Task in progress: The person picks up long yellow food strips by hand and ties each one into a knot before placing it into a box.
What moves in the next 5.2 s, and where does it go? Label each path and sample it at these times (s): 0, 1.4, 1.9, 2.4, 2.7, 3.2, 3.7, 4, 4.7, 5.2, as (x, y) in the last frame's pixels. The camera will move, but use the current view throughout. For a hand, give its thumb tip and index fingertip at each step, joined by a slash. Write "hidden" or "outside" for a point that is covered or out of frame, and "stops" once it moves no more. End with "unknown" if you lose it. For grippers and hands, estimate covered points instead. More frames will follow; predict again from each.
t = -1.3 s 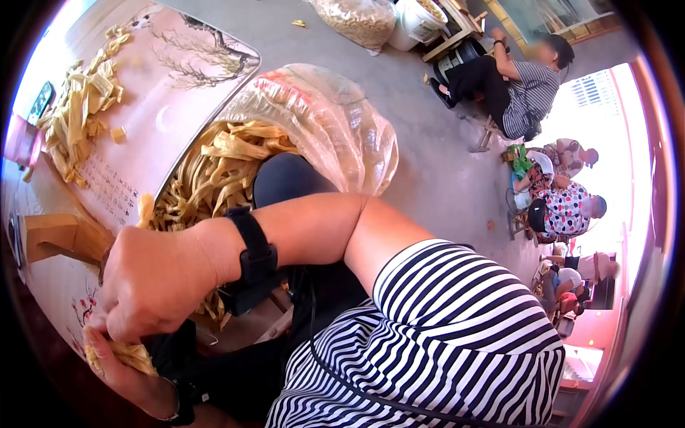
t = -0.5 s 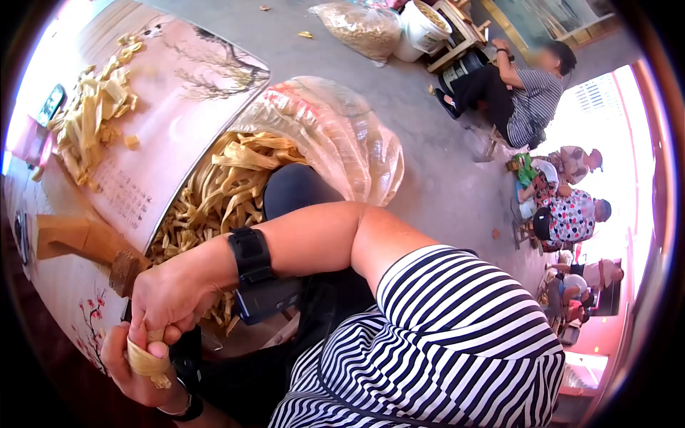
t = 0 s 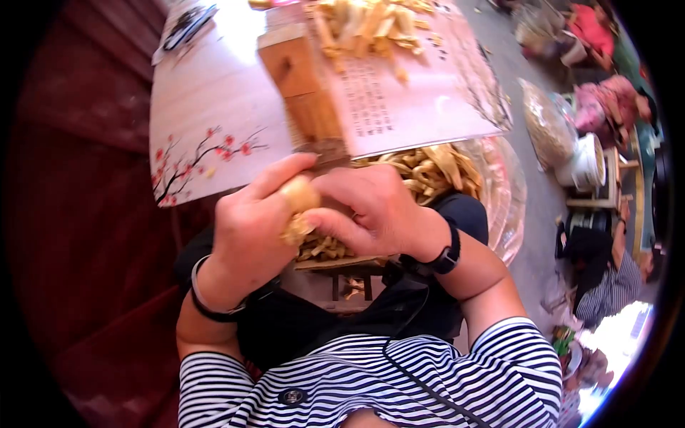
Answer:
long yellow tofu skin strip: (300, 199) (302, 184) (307, 126) (348, 106) (341, 197) hidden hidden hidden hidden hidden
long yellow tofu skin strip: hidden hidden hidden hidden hidden hidden hidden hidden (430, 245) (243, 287)
left hand: (309, 205)/(310, 186) (282, 181)/(287, 168) (287, 134)/(285, 128) (282, 153)/(278, 149) (343, 246)/(346, 227) (335, 227)/(347, 203) (373, 251)/(377, 241) (369, 255)/(388, 245) (360, 248)/(380, 244) unknown
right hand: (311, 212)/(318, 197) (324, 173)/(327, 167) (335, 119)/(337, 112) (356, 120)/(366, 109) (353, 209)/(361, 191) (456, 240)/(462, 229) (477, 242)/(482, 233) (477, 232)/(482, 224) (475, 235)/(477, 227) (416, 234)/(411, 195)

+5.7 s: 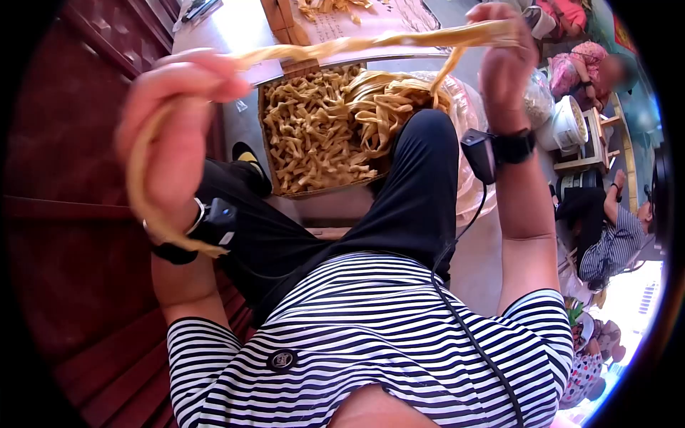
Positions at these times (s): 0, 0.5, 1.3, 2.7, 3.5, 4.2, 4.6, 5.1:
long yellow tofu skin strip: (332, 47) (299, 116) (330, 93) (276, 56) (272, 40) (291, 38) (263, 60) (298, 72)
left hand: (189, 107)/(210, 79) (344, 108)/(358, 102) (320, 105)/(320, 117) (292, 47)/(278, 33) (248, 27)/(254, 27) (275, 37)/(274, 43) (284, 51)/(293, 53) (298, 80)/(301, 55)
right hand: (491, 20)/(487, 0) (363, 90)/(333, 85) (335, 60)/(337, 47) (281, 48)/(281, 55) (295, 30)/(297, 64) (307, 32)/(319, 31) (284, 68)/(290, 56) (287, 70)/(286, 83)

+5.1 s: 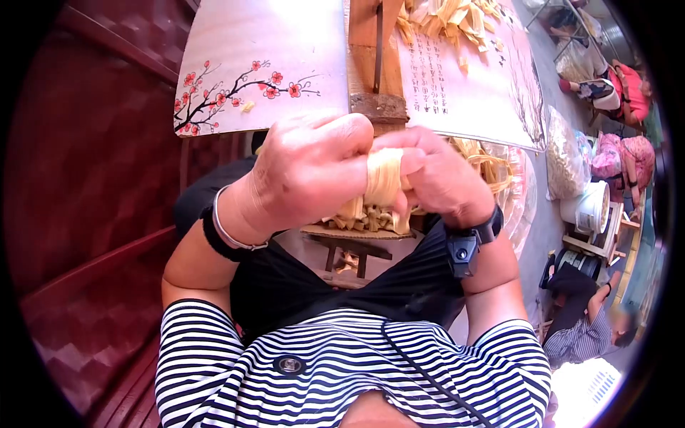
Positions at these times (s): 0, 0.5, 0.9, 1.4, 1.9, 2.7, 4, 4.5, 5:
long yellow tofu skin strip: (383, 177) (357, 134) (348, 146) (372, 103) (381, 95) (356, 144) (376, 103) (379, 113) (363, 181)
left hand: (379, 190)/(399, 155) (353, 144)/(358, 132) (304, 99)/(323, 93) (343, 93)/(340, 89) (352, 89)/(357, 86) (380, 151)/(377, 114) (345, 93)/(345, 86) (366, 93)/(358, 98) (399, 222)/(411, 168)
right hand: (367, 165)/(357, 177) (364, 148)/(369, 140) (392, 142)/(378, 202) (407, 100)/(406, 117) (398, 114)/(408, 113) (386, 129)/(376, 118) (407, 99)/(405, 109) (387, 122)/(401, 120) (381, 144)/(392, 157)

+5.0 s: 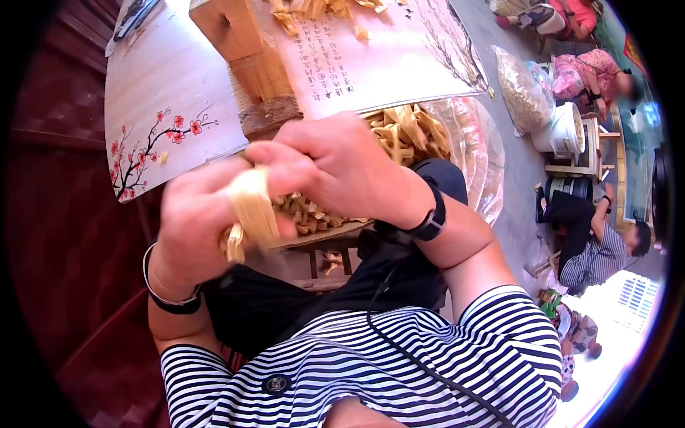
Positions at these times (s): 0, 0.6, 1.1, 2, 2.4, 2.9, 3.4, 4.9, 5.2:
long yellow tofu skin strip: (253, 203) (245, 173) (214, 168) (251, 112) (304, 249) (210, 235) (240, 155) (260, 221) (298, 271)
left hand: (302, 233)/(294, 175) (250, 184)/(250, 159) (149, 154)/(178, 147) (208, 123)/(211, 88) (310, 264)/(316, 261) (273, 236)/(243, 189) (239, 170)/(234, 163) (252, 161)/(264, 160) (313, 285)/(316, 282)
right hand: (260, 160)/(287, 165) (250, 182)/(257, 169) (260, 145)/(279, 210) (292, 105)/(281, 94) (286, 191)/(272, 164) (220, 199)/(235, 233) (247, 169)/(260, 161) (256, 188)/(276, 178) (278, 231)/(302, 211)

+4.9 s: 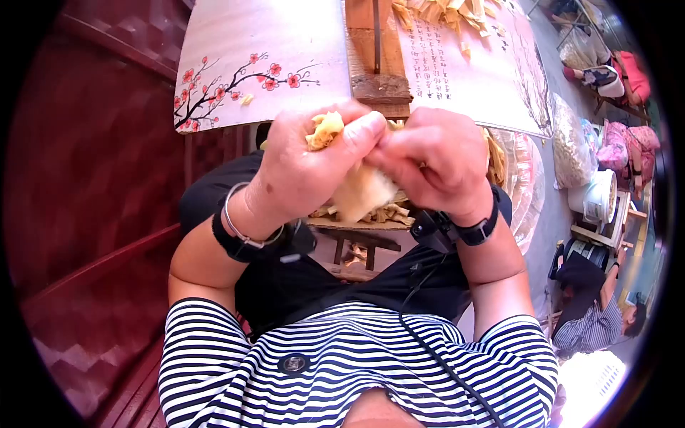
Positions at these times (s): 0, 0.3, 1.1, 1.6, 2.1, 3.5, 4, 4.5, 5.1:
long yellow tofu skin strip: (364, 187) (390, 246) (360, 134) (348, 108) (379, 59) (356, 187) (359, 126) (346, 123) (417, 51)
left hand: (376, 128)/(382, 131) (402, 263)/(395, 262) (364, 147)/(353, 136) (354, 117)/(362, 108) (352, 61)/(347, 57) (372, 183)/(367, 167) (348, 135)/(352, 134) (368, 148)/(379, 125) (334, 50)/(328, 52)
right hand: (372, 154)/(397, 151) (387, 201)/(405, 190) (367, 143)/(370, 140) (384, 119)/(376, 156) (417, 53)/(426, 57) (345, 168)/(341, 176) (353, 149)/(369, 138) (382, 126)/(379, 177) (429, 56)/(438, 60)

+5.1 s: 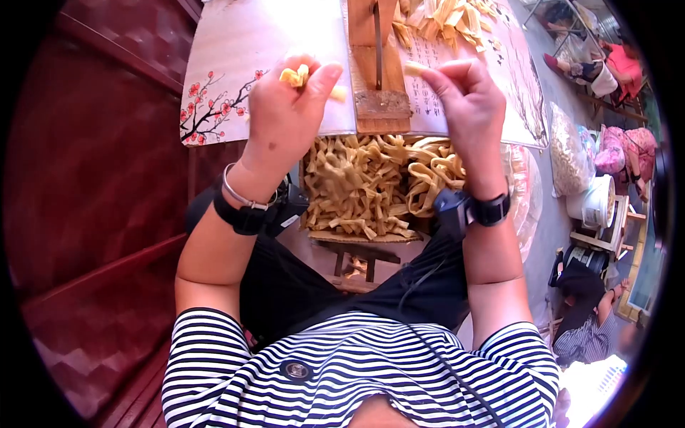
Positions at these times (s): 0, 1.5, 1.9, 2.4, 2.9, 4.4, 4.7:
long yellow tofu skin strip: (415, 70) (360, 154) (370, 149) (413, 72) (374, 224) (349, 136) (373, 126)
left hand: (336, 70)/(331, 72) (336, 129)/(339, 126) (361, 151)/(355, 137) (339, 68)/(336, 74) (400, 252)/(385, 244) (368, 164)/(380, 128) (341, 111)/(346, 106)
right hand: (426, 74)/(434, 78) (382, 136)/(379, 182) (380, 143)/(378, 159) (424, 72)/(431, 74) (387, 225)/(397, 203) (382, 131)/(379, 173) (404, 120)/(402, 134)

